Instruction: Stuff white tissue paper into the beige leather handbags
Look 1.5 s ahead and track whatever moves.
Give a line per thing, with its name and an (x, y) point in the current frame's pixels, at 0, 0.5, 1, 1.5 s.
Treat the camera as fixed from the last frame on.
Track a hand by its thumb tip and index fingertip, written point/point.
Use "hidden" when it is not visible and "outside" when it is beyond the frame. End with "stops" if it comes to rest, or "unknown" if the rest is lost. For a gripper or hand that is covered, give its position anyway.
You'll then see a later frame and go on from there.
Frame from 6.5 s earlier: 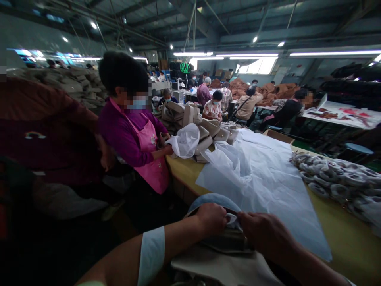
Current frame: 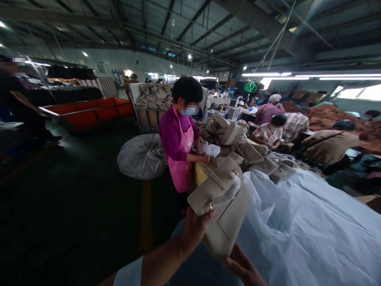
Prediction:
beige leather handbag: (221, 205) (228, 266) (219, 272) (216, 276)
left hand: (214, 211)/(213, 201) (198, 261)/(214, 263) (188, 259)/(204, 264) (189, 259)/(199, 263)

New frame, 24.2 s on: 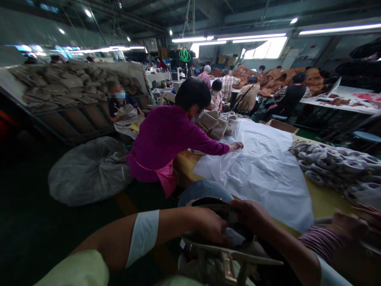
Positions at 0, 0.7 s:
right hand: (240, 216)/(231, 215) (232, 215)/(230, 217)

